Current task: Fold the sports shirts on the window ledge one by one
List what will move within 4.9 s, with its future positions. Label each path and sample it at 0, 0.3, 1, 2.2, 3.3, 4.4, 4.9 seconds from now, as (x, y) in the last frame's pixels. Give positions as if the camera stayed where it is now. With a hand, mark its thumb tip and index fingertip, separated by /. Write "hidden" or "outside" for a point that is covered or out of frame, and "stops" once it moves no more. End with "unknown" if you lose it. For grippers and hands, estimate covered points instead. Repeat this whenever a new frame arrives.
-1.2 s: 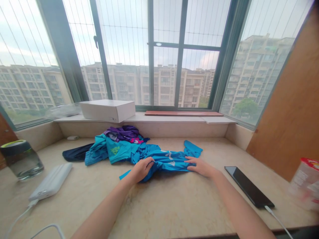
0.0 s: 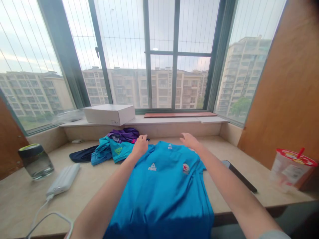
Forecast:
blue sports shirt with white print: (162, 189) (166, 193) (166, 184) (172, 182) (165, 185) stops
left hand: (148, 140)/(149, 135) (157, 169)/(159, 160) (155, 154)/(152, 148) (161, 156)/(158, 151) (147, 152)/(146, 153) (139, 146)/(138, 147) (141, 162)/(142, 161)
right hand: (179, 138)/(180, 134) (177, 169)/(179, 161) (174, 153)/(173, 148) (199, 144)/(197, 143) (175, 158)/(176, 151) unknown

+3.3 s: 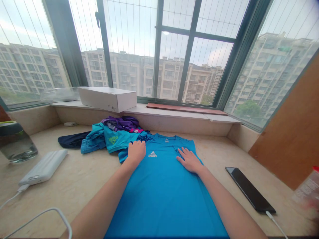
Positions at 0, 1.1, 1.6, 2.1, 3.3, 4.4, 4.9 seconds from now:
blue sports shirt with white print: (162, 186) (163, 185) (164, 188) (164, 188) (166, 187) (171, 174) (171, 194)
left hand: (145, 147)/(144, 147) (136, 138)/(135, 139) (137, 157)/(138, 155) (145, 127)/(146, 134) (163, 147)/(161, 145) (156, 127)/(157, 129) (150, 150)/(152, 148)

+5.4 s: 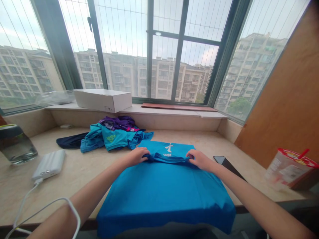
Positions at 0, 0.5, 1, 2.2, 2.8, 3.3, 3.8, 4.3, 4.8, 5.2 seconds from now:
blue sports shirt with white print: (167, 185) (166, 181) (165, 174) (164, 179) (163, 181) (162, 172) (167, 174) (168, 172) (166, 185) (164, 170)
left hand: (148, 159)/(150, 157) (148, 143)/(151, 141) (144, 131)/(144, 132) (124, 183)/(128, 183) (120, 205)/(129, 200) (143, 187)/(148, 179) (152, 224)/(159, 198) (137, 220)/(153, 210) unknown
right hand: (188, 160)/(186, 160) (190, 148)/(187, 146) (191, 135)/(190, 136) (208, 178)/(205, 178) (210, 190)/(201, 188) (178, 166)/(173, 162) (177, 172)/(171, 167) (194, 215)/(179, 207) (204, 209)/(195, 205) (172, 147)/(171, 145)

